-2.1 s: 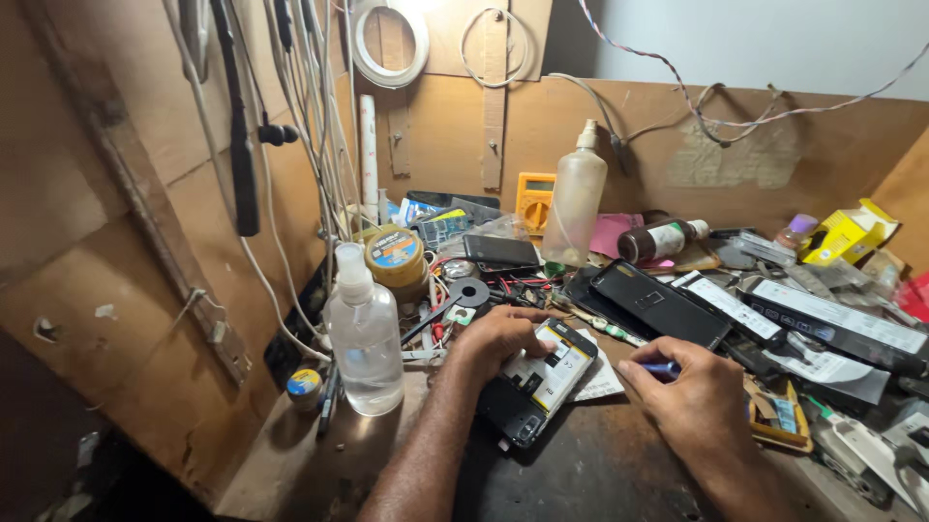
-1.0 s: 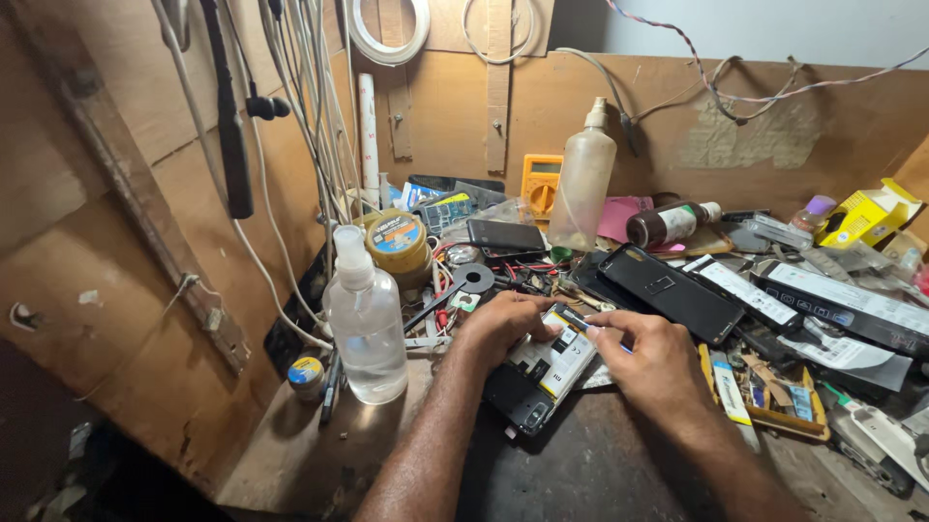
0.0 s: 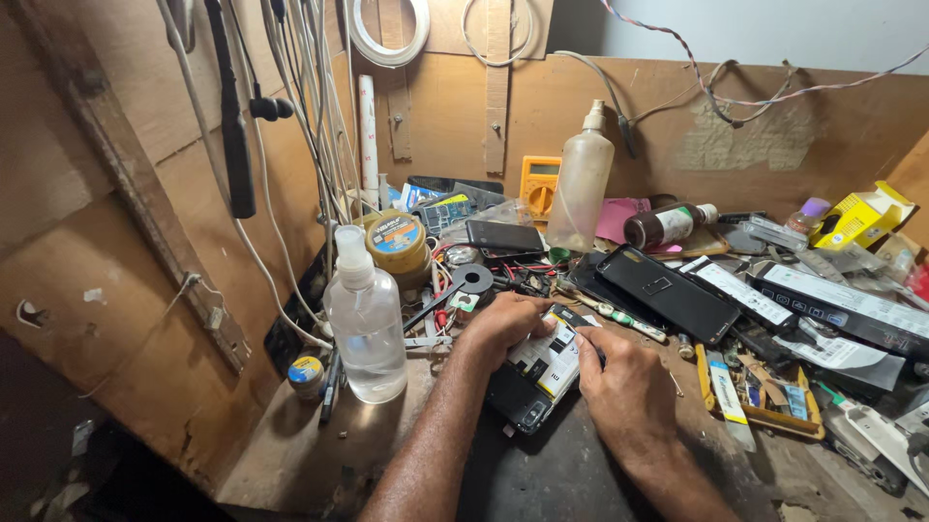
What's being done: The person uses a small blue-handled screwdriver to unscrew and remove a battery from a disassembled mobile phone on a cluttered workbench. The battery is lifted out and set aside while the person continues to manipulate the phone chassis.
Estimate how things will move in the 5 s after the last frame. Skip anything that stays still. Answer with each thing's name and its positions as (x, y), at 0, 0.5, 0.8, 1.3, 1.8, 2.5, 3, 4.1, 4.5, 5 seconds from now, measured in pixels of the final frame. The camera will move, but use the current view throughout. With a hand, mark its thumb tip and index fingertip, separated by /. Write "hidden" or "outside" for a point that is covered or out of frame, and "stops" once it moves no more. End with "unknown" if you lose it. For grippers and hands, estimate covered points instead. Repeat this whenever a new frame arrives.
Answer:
small blue-handled screwdriver: (595, 349) (600, 336) (599, 335) (589, 351) (592, 347) (584, 346) (613, 339) (638, 295) (605, 278) (594, 280)
right hand: (576, 338)/(581, 333) (583, 333)/(588, 326) (578, 332)/(581, 326) (570, 339)/(573, 331) (571, 333)/(571, 321) (567, 333)/(570, 325) (600, 321)/(607, 314) (621, 298)/(618, 285) (593, 278)/(620, 243) (584, 281)/(616, 236)

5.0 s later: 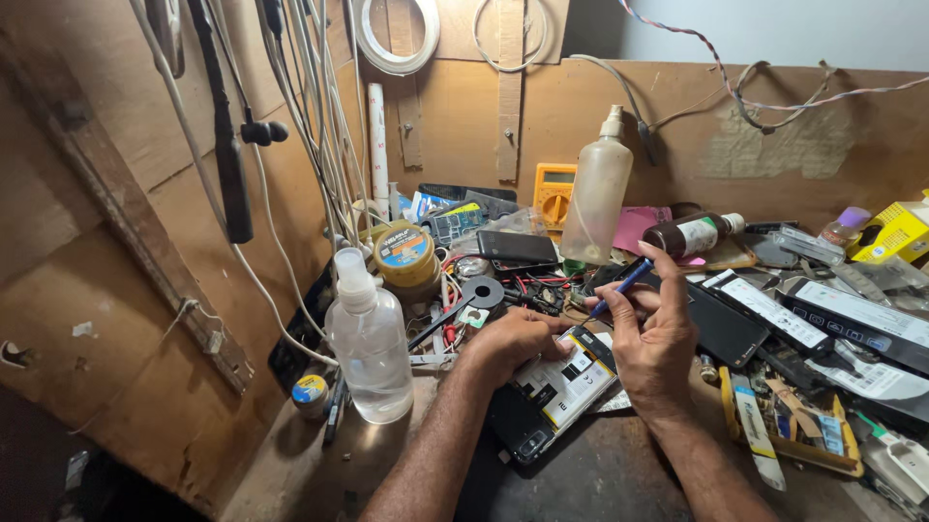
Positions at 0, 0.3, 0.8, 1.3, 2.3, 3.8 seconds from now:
right hand: (606, 291)/(641, 244) (598, 293)/(629, 247) (585, 299)/(620, 240) (589, 296)/(622, 241) (602, 285)/(624, 241) (608, 283)/(627, 238)

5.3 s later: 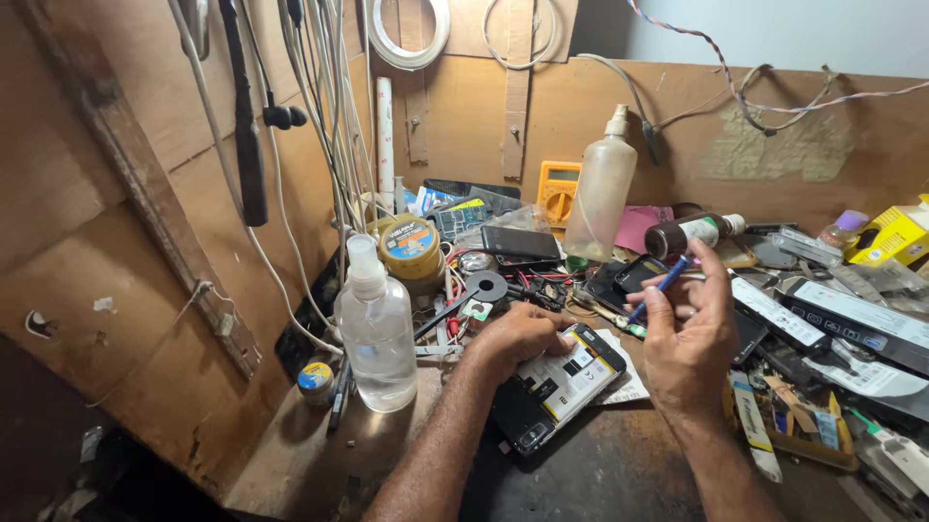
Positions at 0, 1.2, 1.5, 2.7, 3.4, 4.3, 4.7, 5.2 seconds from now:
small blue-handled screwdriver: (656, 291) (646, 351) (621, 348) hidden (613, 345) (629, 331) (636, 324) (680, 334)
left hand: (574, 348)/(578, 326) (576, 341)/(589, 316) (576, 338)/(585, 314) (571, 329)/(579, 319) (569, 327)/(577, 318) (566, 324)/(577, 317) (568, 326)/(574, 320) (569, 359)/(574, 333)
right hand: (653, 286)/(692, 242) (639, 350)/(640, 333) (603, 347)/(601, 329) (591, 356)/(593, 339) (596, 341)/(594, 332) (588, 347)/(588, 328) (633, 334)/(644, 310) (673, 340)/(685, 336)

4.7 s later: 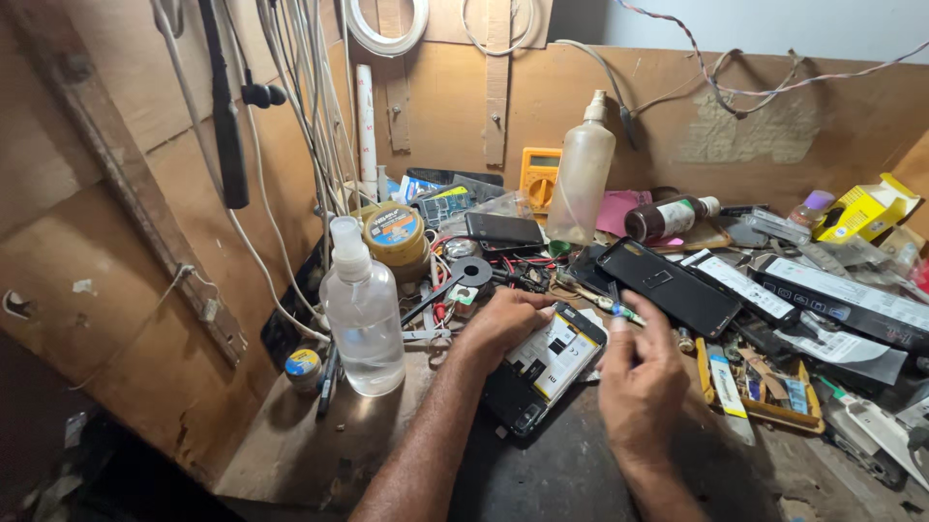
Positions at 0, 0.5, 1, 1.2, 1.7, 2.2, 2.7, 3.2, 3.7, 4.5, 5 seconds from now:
opened black phone with white battery: (541, 371) (528, 369) (527, 325) (559, 309) (491, 333) (488, 338) (485, 339) (482, 335) (497, 336) (509, 367) (517, 367)
small blue-handled screwdriver: (620, 309) (662, 317) (643, 318) (638, 318) (636, 317) (635, 318) (633, 318) (633, 317) (631, 318) (605, 325) (599, 323)
left hand: (554, 314)/(560, 308) (555, 346)/(559, 320) (551, 310)/(558, 278) (554, 302)/(562, 294) (555, 322)/(567, 322) (542, 322)/(564, 317) (541, 318)/(559, 316) (531, 319)/(546, 314) (527, 315)/(531, 292) (530, 339)/(541, 313) (536, 338)/(546, 312)
right hand: (616, 319)/(627, 294) (656, 324)/(667, 319) (640, 321)/(652, 318) (636, 322)/(648, 317) (632, 320)/(645, 317) (630, 319)/(642, 318) (628, 319)/(640, 317) (629, 317)/(644, 316) (627, 320)/(641, 320) (581, 321)/(593, 322) (581, 324)/(597, 333)

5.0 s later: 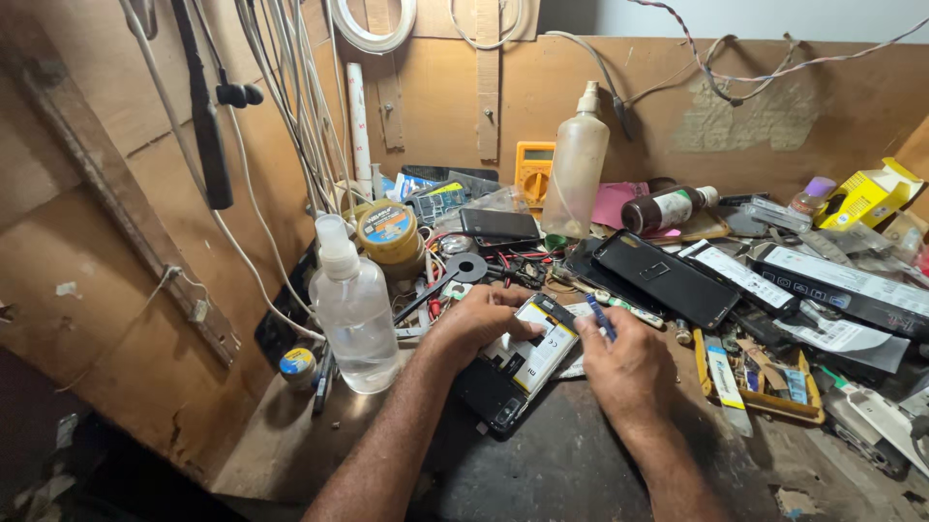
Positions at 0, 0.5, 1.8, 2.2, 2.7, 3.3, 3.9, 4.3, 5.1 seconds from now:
opened black phone with white battery: (520, 364) (515, 366) (512, 383) (510, 381) (517, 364) (521, 358) stops
small blue-handled screwdriver: (601, 318) (605, 322) (638, 326) (642, 320) (621, 329) (617, 322) (607, 335) (604, 336) (584, 329)
left hand: (538, 334)/(548, 307) (534, 336)/(544, 308) (534, 351)/(545, 325) (529, 347)/(536, 310) (530, 333)/(535, 294) (535, 323)/(536, 286) stops
right hand: (583, 319)/(599, 327) (596, 329)/(609, 332) (632, 329)/(647, 317) (646, 333)/(648, 315) (609, 318)/(620, 317) (603, 317)/(611, 313) (599, 335)/(607, 325) (598, 338)/(603, 327) (586, 333)/(595, 341)

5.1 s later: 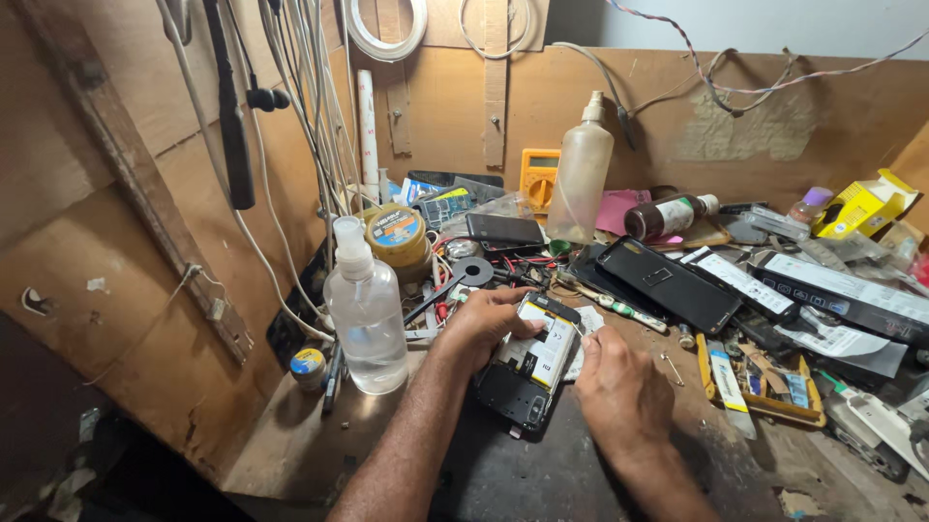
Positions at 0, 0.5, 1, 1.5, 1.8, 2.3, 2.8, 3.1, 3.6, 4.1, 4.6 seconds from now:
small blue-handled screwdriver: (585, 335) (583, 328) (612, 338) (607, 338) (604, 333) (588, 339) (625, 334) (610, 341) (613, 330) (613, 327) (609, 335)
left hand: (539, 327)/(540, 292) (540, 323)/(540, 290) (543, 329)/(542, 292) (540, 331)/(538, 297) (540, 332)/(537, 295) (538, 328)/(537, 294) (540, 332)/(540, 297) (534, 330)/(530, 296) (543, 326)/(540, 313) (531, 318)/(528, 303) (539, 319)/(533, 300)
right hand: (587, 340)/(595, 348) (587, 336)/(593, 339) (600, 325)/(607, 322) (588, 336)/(590, 325) (586, 333)/(589, 323) (577, 337)/(580, 332) (607, 319)/(611, 309) (591, 330)/(597, 314) (597, 319)/(604, 309) (598, 316)/(599, 318) (586, 320)/(603, 317)

